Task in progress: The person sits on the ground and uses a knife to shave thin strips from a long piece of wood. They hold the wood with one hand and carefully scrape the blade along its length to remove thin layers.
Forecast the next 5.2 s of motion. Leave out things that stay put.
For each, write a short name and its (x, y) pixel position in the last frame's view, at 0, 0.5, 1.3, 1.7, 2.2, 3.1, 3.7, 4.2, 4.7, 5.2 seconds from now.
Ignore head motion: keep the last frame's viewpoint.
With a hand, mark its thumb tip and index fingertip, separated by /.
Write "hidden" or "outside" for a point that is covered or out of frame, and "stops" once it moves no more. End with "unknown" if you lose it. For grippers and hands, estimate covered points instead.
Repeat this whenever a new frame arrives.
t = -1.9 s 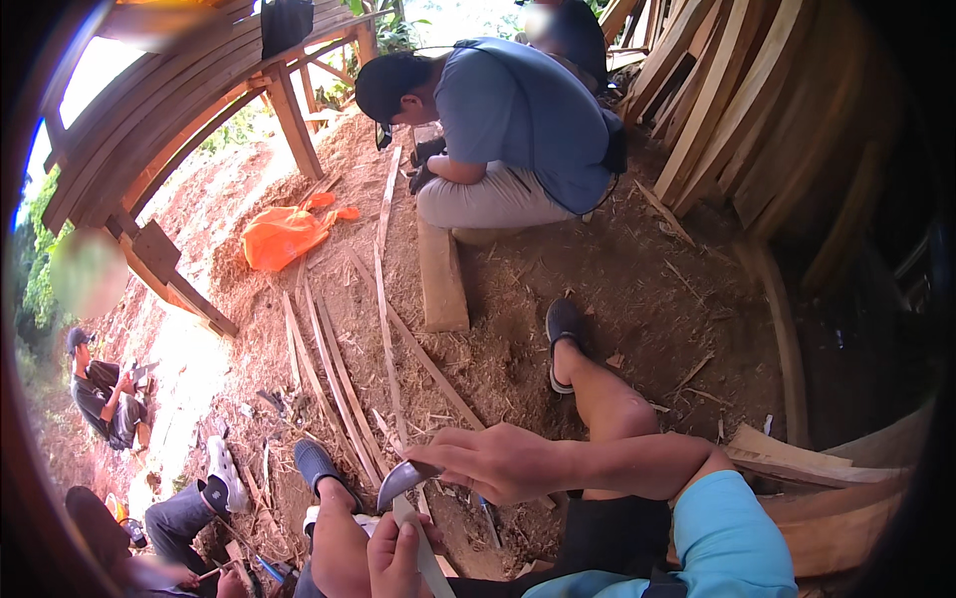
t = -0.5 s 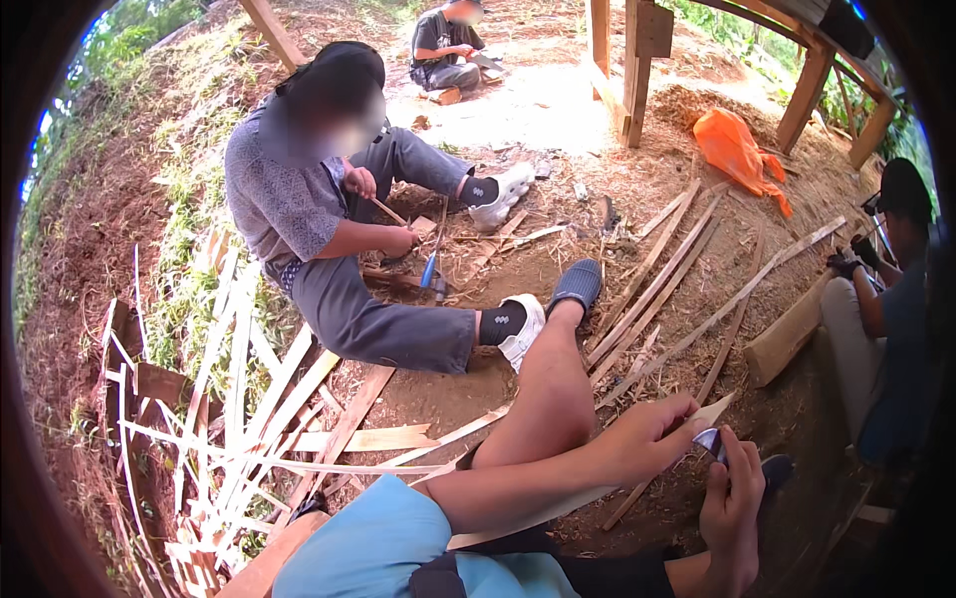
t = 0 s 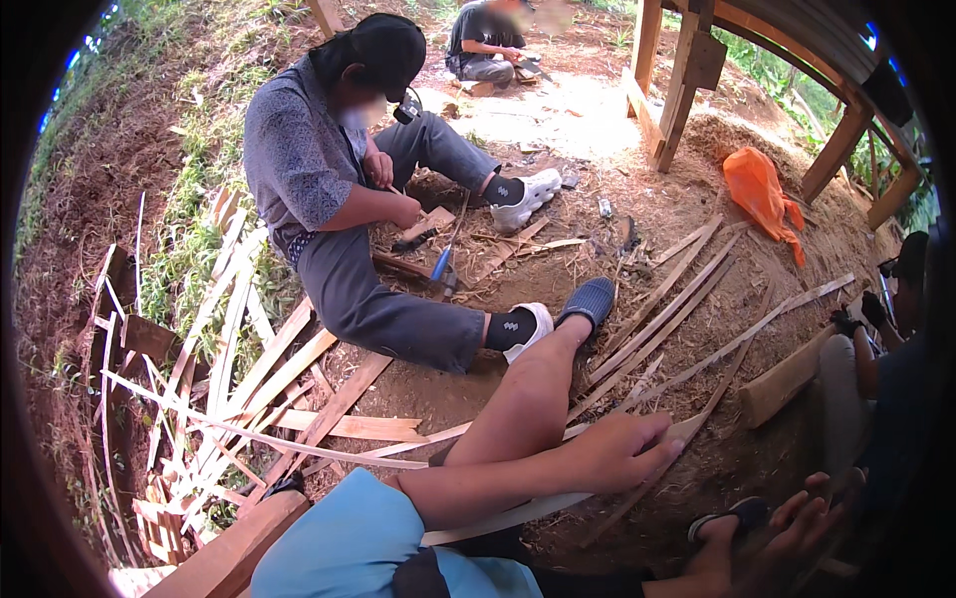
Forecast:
curved-blade knife: hidden hidden (813, 460) (749, 460) (775, 449) (751, 467) (738, 449) (750, 465) (751, 466) (742, 463)
thin pointed wood strip: (565, 502) (576, 497) (606, 506) (636, 514) (692, 477) (665, 496) (677, 491) (684, 520) (672, 500) (684, 508)
left hand: (679, 450)/(660, 447) (681, 458)/(663, 453) (697, 456)/(696, 481) (706, 399)/(731, 447) (748, 392)/(744, 452) (734, 433)/(732, 441) (732, 426)/(732, 432) (732, 477)/(725, 486) (738, 435)/(736, 450) (741, 437)/(739, 455)
right hand: (832, 517)/(862, 493) (799, 527)/(828, 496) (813, 464)/(814, 440) (763, 467)/(746, 443) (770, 462)/(769, 437) (739, 483)/(760, 457) (730, 484)/(754, 444) (757, 471)/(772, 450) (746, 484)/(767, 458) (737, 478)/(759, 454)

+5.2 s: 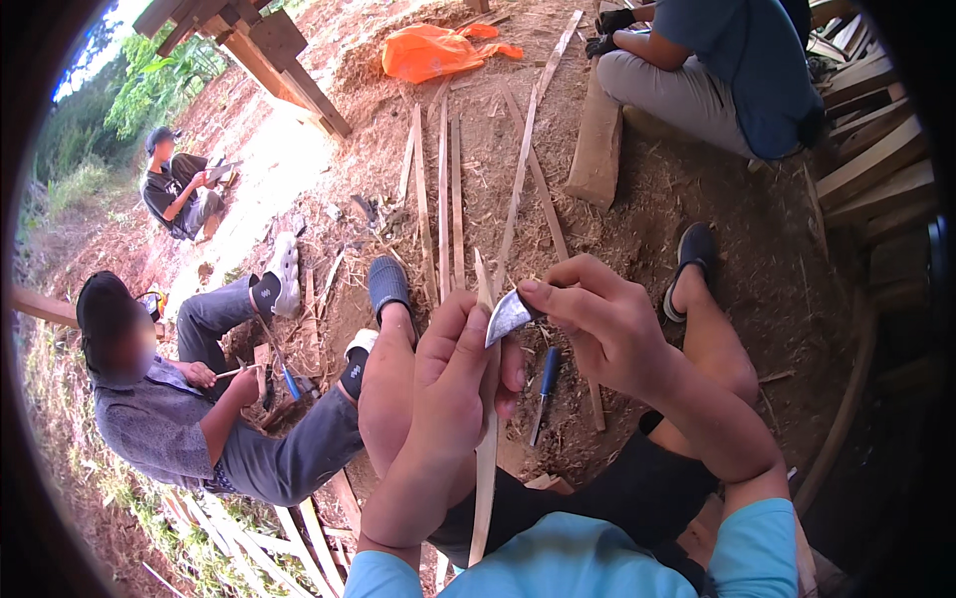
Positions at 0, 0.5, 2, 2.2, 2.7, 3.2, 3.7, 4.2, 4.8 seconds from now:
curved-blade knife: (527, 305) (608, 172) (513, 319) (543, 309) (616, 282) (565, 296) (531, 295) (521, 298) (553, 306)
thin pointed wood strip: (487, 422) (512, 478) (467, 458) (472, 456) (484, 448) (504, 447) (466, 471) (455, 436) (501, 454)
left hand: (466, 307)/(499, 312) (523, 351)/(543, 371) (477, 307)/(508, 319) (483, 308)/(511, 321) (509, 300)/(527, 313) (542, 300)/(554, 307) (470, 313)/(498, 327) (453, 322)/(484, 330) (495, 344)/(523, 352)
right hand: (555, 312)/(523, 286) (604, 202)/(602, 183) (545, 343)/(520, 298) (670, 246)/(623, 219) (620, 324)/(603, 270) (599, 317)/(566, 277) (566, 322)/(520, 286) (543, 316)/(515, 279) (574, 317)/(549, 279)

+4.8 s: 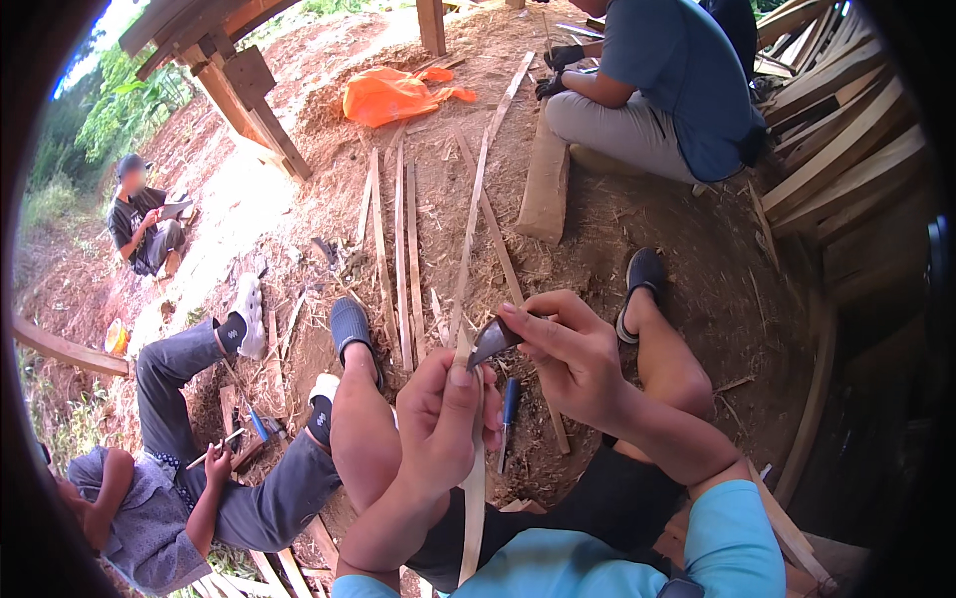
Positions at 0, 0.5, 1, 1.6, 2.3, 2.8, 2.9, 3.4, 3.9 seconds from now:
curved-blade knife: (508, 332) (544, 307) (517, 338) (593, 212) (496, 335) (495, 340) (495, 338) (501, 342) (505, 338)
thin pointed wood strip: (474, 463) (458, 454) (478, 444) (558, 516) (458, 449) (464, 443) (464, 443) (472, 441) (467, 471)
left hand: (459, 366)/(485, 373) (475, 345)/(499, 360) (465, 338)/(489, 369) (596, 415)/(599, 440) (424, 345)/(464, 345) (424, 346)/(480, 365) (425, 344)/(478, 362) (448, 348)/(487, 364) (473, 352)/(490, 365)
right hand: (527, 341)/(503, 308) (569, 317)/(557, 277) (539, 352)/(515, 319) (587, 252)/(582, 214) (519, 348)/(495, 315) (527, 353)/(501, 323) stops

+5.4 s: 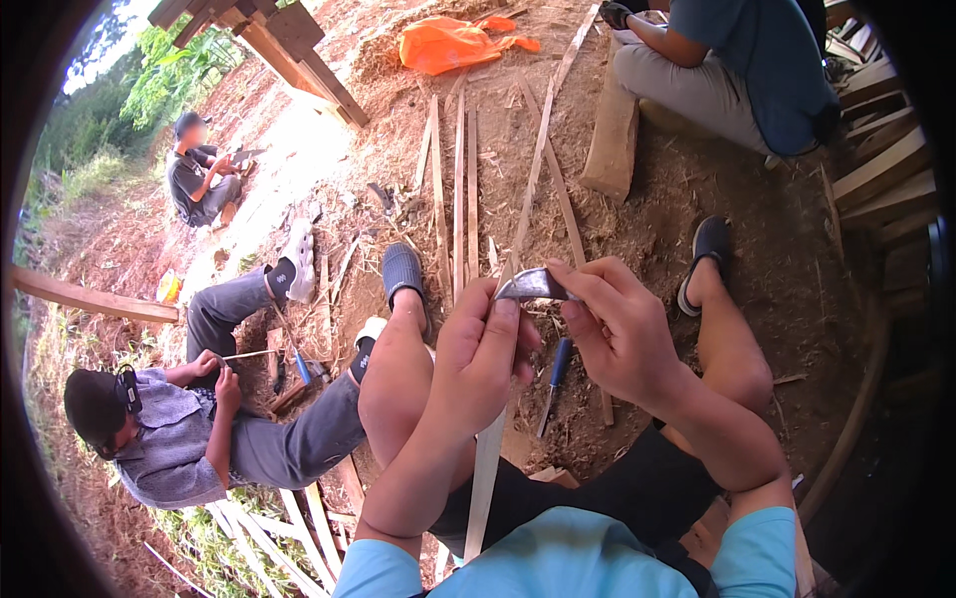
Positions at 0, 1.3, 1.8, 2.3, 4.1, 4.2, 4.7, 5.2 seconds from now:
curved-blade knife: (551, 283) (539, 278) (562, 270) (582, 257) (639, 173) (607, 228) (550, 272) (563, 280)
thin pointed wood strip: (491, 426) (472, 438) (496, 411) (519, 411) (518, 423) (487, 409) (473, 401) (489, 391)
left hand: (505, 296)/(527, 299) (531, 299)/(514, 313) (530, 284)/(529, 285) (563, 286)/(558, 279) (568, 317)/(558, 282) (514, 289)/(514, 257) (478, 297)/(494, 260) (496, 290)/(520, 274)
right hand: (571, 305)/(557, 268) (555, 300)/(545, 260) (579, 293)/(571, 252) (592, 272)/(589, 238) (640, 198)/(639, 190) (617, 247)/(617, 232) (564, 290)/(560, 266) (581, 297)/(576, 275)

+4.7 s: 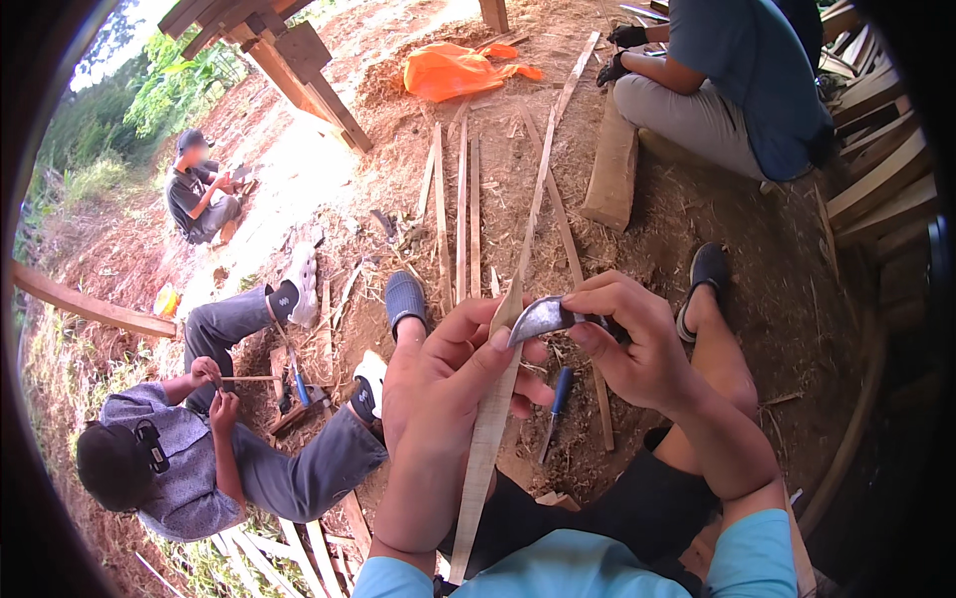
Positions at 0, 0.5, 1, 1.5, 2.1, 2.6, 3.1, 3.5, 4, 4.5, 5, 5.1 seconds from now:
curved-blade knife: (562, 312) (574, 320) (581, 321) (568, 318) (536, 320) (583, 276) (612, 311) (587, 321) (557, 326) (558, 328) (553, 326) (549, 328)
thin pointed wood strip: (488, 434) (505, 425) (518, 418) (511, 419) (480, 426) (526, 439) (519, 442) (524, 430) (514, 424) (515, 423) (506, 423) (504, 423)
left hand: (494, 336)/(508, 300) (512, 331)/(534, 314) (516, 322)/(544, 330) (509, 316)/(539, 320) (474, 323)/(507, 326) (522, 335)/(548, 350) (500, 332)/(547, 350) (504, 327)/(548, 339) (509, 333)/(520, 326) (518, 340)/(513, 326) stops
right hand: (575, 329)/(572, 307) (591, 335)/(587, 315) (599, 338)/(594, 320) (586, 332)/(581, 313) (556, 336)/(549, 319) (612, 270)/(614, 255) (624, 322)/(627, 303) (603, 334)/(601, 313) (575, 341)/(569, 319) (575, 342)/(568, 320) (565, 337)/(555, 316) (562, 340)/(552, 319)

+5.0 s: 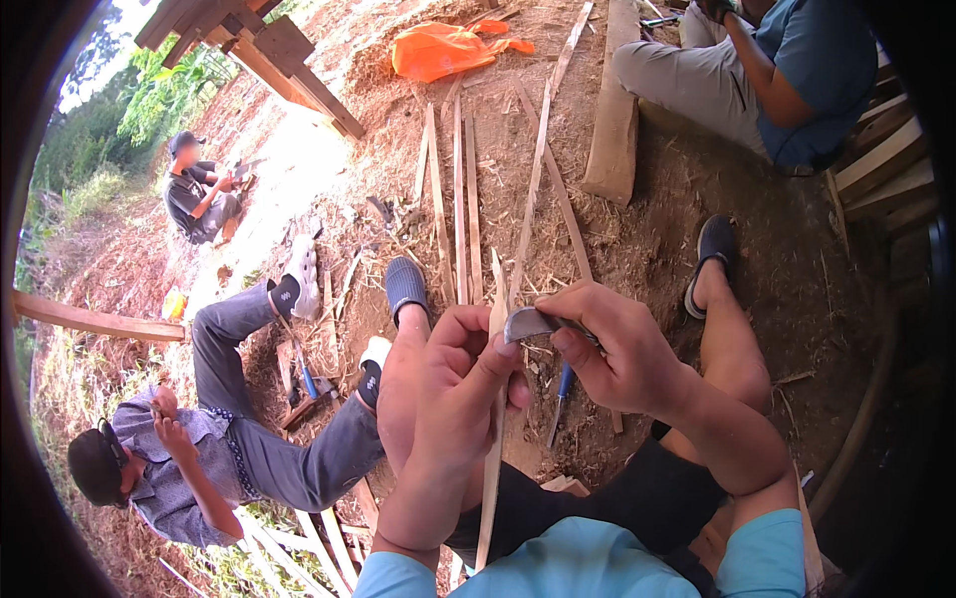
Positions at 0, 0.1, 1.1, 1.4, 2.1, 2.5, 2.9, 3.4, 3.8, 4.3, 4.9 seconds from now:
curved-blade knife: (544, 320) (540, 323) (559, 312) (560, 323) (571, 322) (559, 322) (544, 328) (528, 335) (538, 327) (542, 312) (607, 315)
thin pointed wood strip: (496, 426) (494, 426) (494, 452) (498, 452) (530, 422) (515, 422) (485, 438) (464, 457) (478, 441) (506, 441) (486, 461)
left hand: (503, 334)/(501, 320) (503, 337)/(499, 322) (529, 340)/(511, 322) (538, 335)/(524, 321) (558, 331)/(552, 314) (525, 342)/(538, 317) (499, 355)/(508, 335) (488, 373)/(495, 345) (504, 364)/(502, 342) (520, 344)/(528, 319) (497, 334)/(526, 342)
right hand: (558, 332)/(546, 310) (555, 334)/(543, 312) (571, 325)/(565, 301) (568, 336)/(560, 304) (583, 341)/(575, 305) (580, 341)/(568, 303) (561, 345)/(547, 311) (542, 351)/(529, 323) (555, 340)/(541, 314) (566, 323)/(556, 293) (610, 316)/(598, 274)

